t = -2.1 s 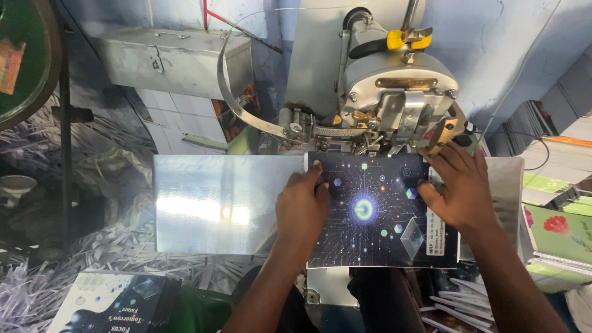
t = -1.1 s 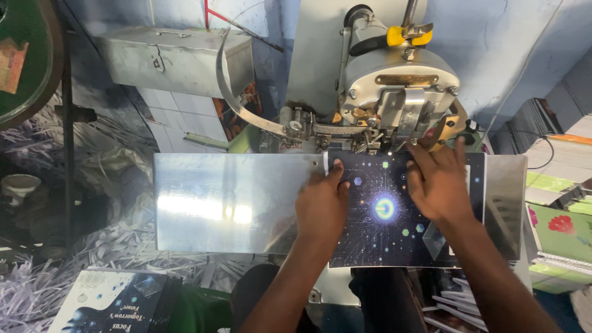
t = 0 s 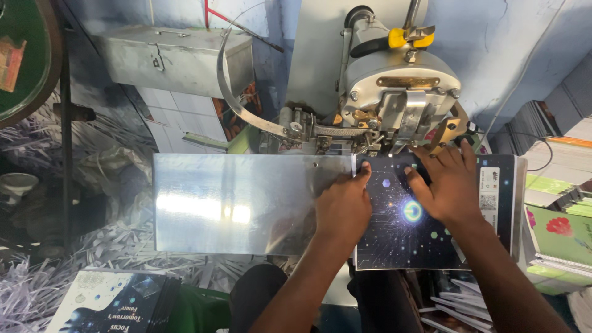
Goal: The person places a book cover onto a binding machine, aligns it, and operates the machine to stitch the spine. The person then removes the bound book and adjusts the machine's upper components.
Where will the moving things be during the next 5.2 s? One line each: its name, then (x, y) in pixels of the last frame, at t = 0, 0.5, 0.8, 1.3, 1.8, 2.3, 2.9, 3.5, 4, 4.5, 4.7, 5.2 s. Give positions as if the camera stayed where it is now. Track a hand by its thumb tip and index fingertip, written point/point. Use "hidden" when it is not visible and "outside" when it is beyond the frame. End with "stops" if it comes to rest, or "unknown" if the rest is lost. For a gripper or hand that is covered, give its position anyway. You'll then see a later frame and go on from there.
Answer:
dark-blue notebook with printed cover: (434, 213) (435, 212) (436, 211) (438, 211) (450, 209) (489, 198) outside (516, 164) (516, 177) (483, 196) (477, 198) (473, 203)
left hand: (364, 190)/(368, 166) (367, 189)/(370, 165) (367, 189)/(372, 165) (369, 190)/(373, 166) (388, 207)/(373, 169) (379, 209)/(369, 172) (378, 209)/(367, 172) (380, 208)/(368, 171) (389, 206)/(366, 169) (422, 189)/(414, 185) (432, 173)/(417, 180) (427, 177)/(411, 187)
right hand: (410, 174)/(415, 147) (412, 173)/(418, 148) (412, 172)/(420, 148) (421, 178)/(430, 156) (460, 189)/(460, 146) (532, 177)/(533, 159) outside (516, 202)/(513, 175) (476, 207)/(484, 175) (438, 227)/(458, 194) (427, 229)/(447, 199) (410, 242)/(445, 210)

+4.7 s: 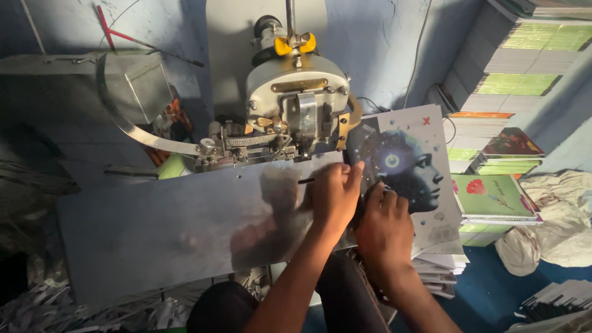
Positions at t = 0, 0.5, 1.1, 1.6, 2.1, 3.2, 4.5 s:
dark-blue notebook with printed cover: (405, 179) (403, 185) (404, 197) (412, 200) (511, 175) (450, 224) (450, 224)
left hand: (362, 164)/(352, 172) (360, 168)/(349, 179) (362, 170)/(352, 183) (366, 170)/(355, 185) (366, 170)/(363, 183) (368, 180)/(365, 183) (369, 186)/(365, 194)
right hand: (369, 217)/(381, 185) (354, 231)/(380, 195) (431, 233)/(431, 235) (449, 256)/(442, 244) (521, 239)/(521, 224) (488, 243)/(470, 255) (371, 91)/(370, 78)

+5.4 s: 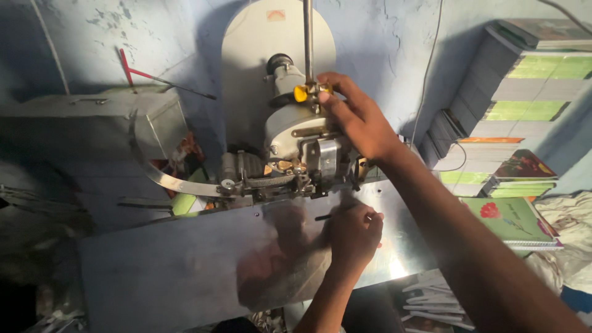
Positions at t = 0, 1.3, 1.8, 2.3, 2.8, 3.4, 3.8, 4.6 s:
curved brass machine lever: (363, 166) (363, 166) (363, 166) (363, 166) (365, 169) (368, 156) (365, 141) (359, 111)
left hand: (381, 215)/(377, 220) (385, 229)/(379, 232) (382, 235)/(382, 238) (396, 239)/(393, 237) (318, 128)/(304, 111) (341, 141)/(315, 117) (340, 143)/(313, 117) (339, 144)/(312, 120)
right hand: (326, 101)/(319, 86) (333, 117)/(327, 94) (348, 117)/(337, 104) (366, 142)/(351, 109) (368, 148)/(353, 117) (379, 118)/(354, 121) (375, 97)/(351, 118) (363, 67)/(355, 102)

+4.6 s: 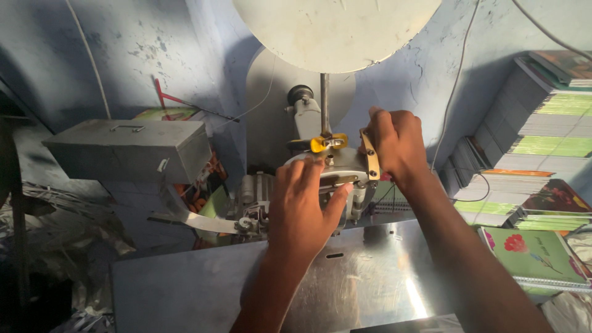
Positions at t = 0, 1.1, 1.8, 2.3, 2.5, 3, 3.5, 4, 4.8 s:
curved brass machine lever: (370, 157) (372, 141) (374, 140) (375, 139) (375, 138) (377, 141) (375, 150) (380, 167) (381, 184)
left hand: (349, 188)/(323, 162) (323, 177)/(321, 157) (330, 177)/(327, 156) (322, 182)/(329, 159) (317, 185)/(331, 159) (315, 188)/(332, 159) (308, 186)/(318, 156) stops
right hand: (377, 109)/(368, 140) (372, 105)/(366, 112) (376, 108)/(368, 117) (380, 105)/(367, 127) (378, 105)/(367, 124) (371, 99)/(363, 112) (368, 114)/(361, 128) (375, 127)/(366, 139) (379, 168)/(371, 164)

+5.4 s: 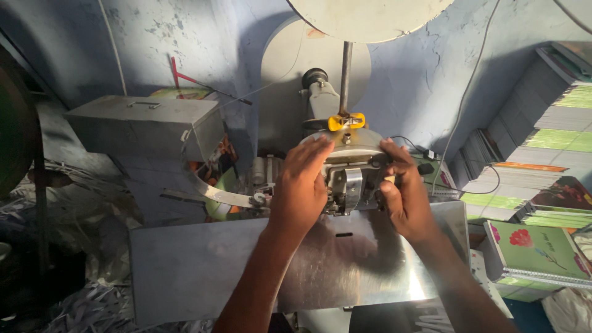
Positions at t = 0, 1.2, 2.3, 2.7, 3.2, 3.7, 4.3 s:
left hand: (315, 169)/(328, 141) (317, 168)/(327, 142) (319, 172)/(329, 145) (321, 178)/(325, 152) (337, 185)/(338, 179) (320, 169)/(321, 164) (314, 164)/(311, 151)
right hand: (384, 183)/(386, 169) (381, 203)/(390, 186) (347, 230)/(361, 196) (348, 226)/(358, 196) (356, 214)/(364, 183) (354, 193)/(355, 171) (354, 173)/(342, 180)

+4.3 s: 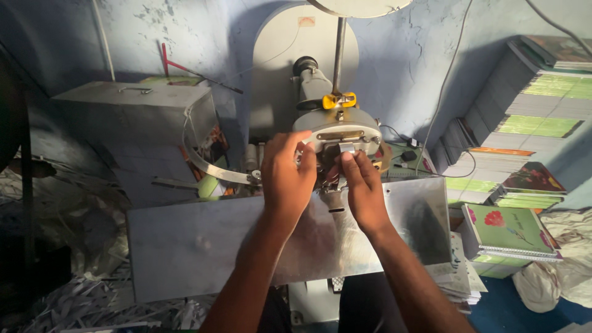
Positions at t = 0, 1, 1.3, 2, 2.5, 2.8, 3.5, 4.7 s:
curved brass machine lever: (382, 161) (382, 161) (378, 167) (378, 164) (378, 147) (377, 127) (371, 100) (378, 101)
left hand: (310, 146)/(307, 133) (316, 157)/(310, 125) (315, 159)/(310, 127) (316, 163)/(310, 129) (315, 163)/(307, 128) (315, 161)/(307, 127) (314, 160)/(307, 126) (316, 153)/(310, 127)
right hand: (347, 155)/(336, 163) (379, 192)/(373, 188) (387, 184)/(375, 177) (388, 173)/(367, 175) (392, 147)/(373, 156) (392, 125)/(378, 144) (387, 92)/(379, 124) (353, 158)/(334, 161)

